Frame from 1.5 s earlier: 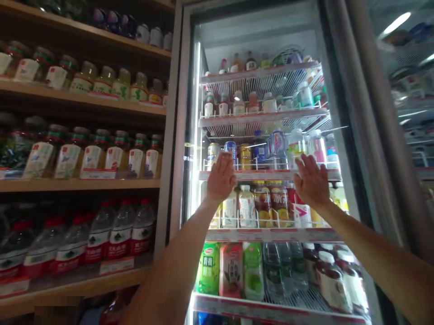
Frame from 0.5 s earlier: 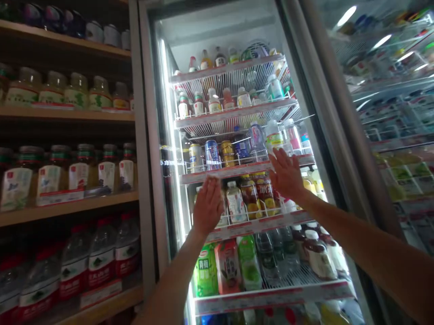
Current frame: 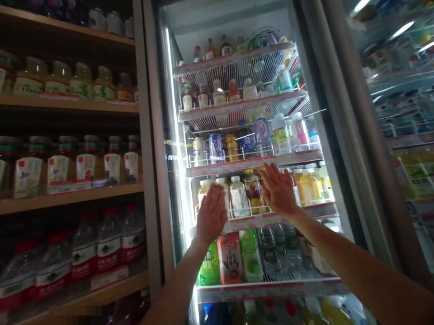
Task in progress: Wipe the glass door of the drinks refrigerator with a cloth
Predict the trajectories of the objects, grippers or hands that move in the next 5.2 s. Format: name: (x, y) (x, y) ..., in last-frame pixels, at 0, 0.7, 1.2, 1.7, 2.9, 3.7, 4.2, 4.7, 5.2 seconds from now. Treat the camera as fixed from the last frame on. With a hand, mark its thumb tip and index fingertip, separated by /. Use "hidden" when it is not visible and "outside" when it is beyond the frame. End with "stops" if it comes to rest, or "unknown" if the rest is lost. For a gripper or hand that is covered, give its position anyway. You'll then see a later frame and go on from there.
small beige cloth: (217, 190) (181, 211) (174, 240) (210, 227) (339, 269) (289, 262) (295, 232) (306, 214) (323, 193)
left hand: (221, 209)/(224, 192) (202, 227)/(200, 213) (189, 259)/(190, 245) (213, 253)/(199, 236) (208, 285)/(194, 269) (222, 293)/(216, 276) (237, 250)/(230, 233) (235, 251)/(230, 235) (240, 227)/(230, 209)
right hand: (261, 187)/(257, 169) (264, 207)/(259, 188) (258, 236)/(253, 218) (212, 259)/(203, 239) (322, 290)/(316, 271) (305, 290)/(298, 268) (307, 254)/(298, 235) (309, 236)/(302, 217) (314, 215)/(313, 197)

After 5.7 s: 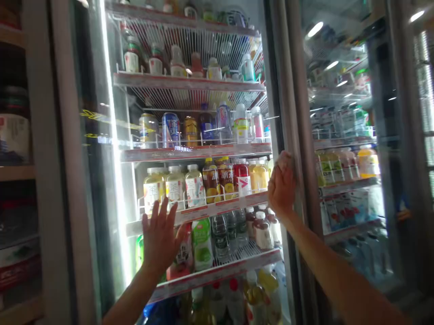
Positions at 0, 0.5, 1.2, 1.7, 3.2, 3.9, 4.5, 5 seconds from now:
small beige cloth: (284, 162) (280, 144) (224, 155) (253, 133) (228, 82) (83, 104) (142, 141) (194, 155)
left hand: (183, 221)/(177, 203) (170, 191)/(162, 171) (169, 191)/(162, 170) (152, 161)/(141, 144) (113, 140)/(101, 122) (55, 138)/(32, 113) (111, 142)/(97, 120) (160, 159)/(150, 138)
right hand: (266, 184)/(269, 167) (264, 162)/(270, 148) (235, 171)/(230, 157) (250, 149)/(247, 137) (214, 101)/(215, 88) (105, 132)/(85, 115) (164, 156)/(149, 141) (211, 167)/(198, 155)

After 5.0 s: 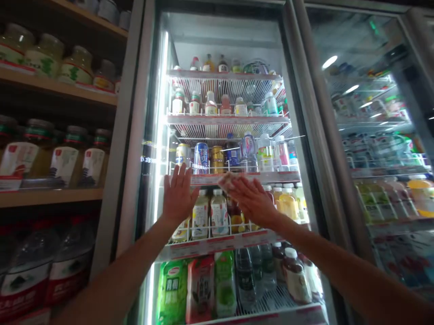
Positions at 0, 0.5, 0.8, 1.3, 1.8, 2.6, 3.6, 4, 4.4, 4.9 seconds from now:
small beige cloth: (227, 183) (255, 177) (304, 152) (294, 177) (257, 179) (213, 252) outside (152, 323) (177, 313) (225, 262)
left hand: (198, 186)/(191, 167) (212, 197)/(210, 177) (220, 202)/(219, 182) (220, 223)/(219, 202) (200, 241)/(199, 219) (162, 286)/(169, 261) outside outside/(129, 302) (158, 310)/(159, 276) (196, 271)/(191, 247)
right hand: (242, 196)/(230, 184) (266, 188)/(258, 176) (300, 173)/(300, 159) (288, 205)/(289, 187) (256, 212)/(250, 194) (227, 277)/(211, 260) outside (182, 320)/(153, 312) (201, 312)/(178, 301) (239, 280)/(226, 263)

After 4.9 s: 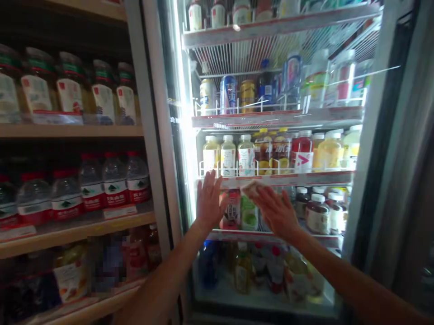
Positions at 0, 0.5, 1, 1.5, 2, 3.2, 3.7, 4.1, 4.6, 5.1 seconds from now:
small beige cloth: (252, 190) (337, 172) (394, 170) (370, 153) (358, 137) (373, 104) (378, 85) (335, 93) (318, 94) (264, 107)
left hand: (226, 194)/(222, 176) (232, 184)/(230, 167) (232, 184)/(230, 167) (232, 184)/(230, 167) (232, 185)/(230, 168) (212, 154)/(202, 136) (209, 153)/(199, 135) (204, 138)/(191, 122) (203, 142)/(192, 122) (269, 114)/(261, 99)
right hand: (264, 205)/(254, 190) (317, 200)/(323, 184) (343, 189)/(365, 173) (329, 179)/(347, 159) (327, 166)/(341, 145) (332, 135)/(335, 118) (332, 119)/(337, 100) (317, 123)/(315, 107) (309, 124)/(305, 107) (260, 150)/(250, 136)

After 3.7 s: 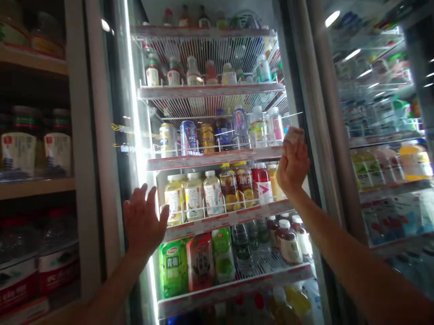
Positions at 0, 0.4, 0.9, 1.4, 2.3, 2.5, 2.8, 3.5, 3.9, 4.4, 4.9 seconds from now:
small beige cloth: (294, 137) (269, 141) (258, 142) (217, 154) (233, 147) (116, 122) (220, 132) (125, 112) (157, 105) (179, 111) (157, 116)
left hand: (166, 204)/(153, 185) (158, 188)/(145, 171) (158, 192)/(145, 172) (221, 162)/(214, 147) (227, 163)/(233, 148) (155, 132)/(151, 118) (215, 149)/(217, 130) (164, 120)/(157, 104) (180, 117)/(176, 99) (188, 130)/(190, 114) (181, 136)/(180, 117)
right hand: (273, 160)/(273, 146) (263, 164)/(259, 151) (257, 166)/(252, 152) (220, 193)/(208, 181) (269, 164)/(268, 149) (279, 154)/(285, 140) (278, 156)/(284, 141) stops

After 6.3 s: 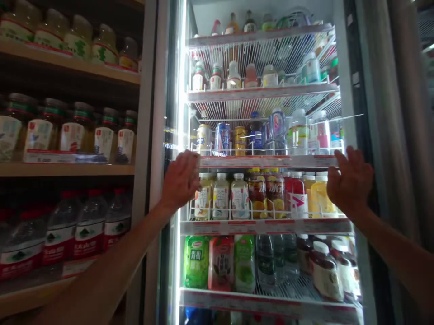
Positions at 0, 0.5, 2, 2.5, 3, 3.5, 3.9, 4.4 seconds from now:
small beige cloth: (191, 158) (162, 160) (188, 147) (229, 134) (358, 97) (350, 114) (344, 127) (319, 169)
left hand: (202, 180)/(204, 159) (191, 181)/(189, 159) (205, 161)/(196, 141) (198, 137)/(194, 122) unknown
right hand: (329, 167)/(333, 152) (328, 167)/(334, 152) (331, 168)/(332, 150) (219, 159)/(219, 142) (325, 118)/(327, 103) unknown

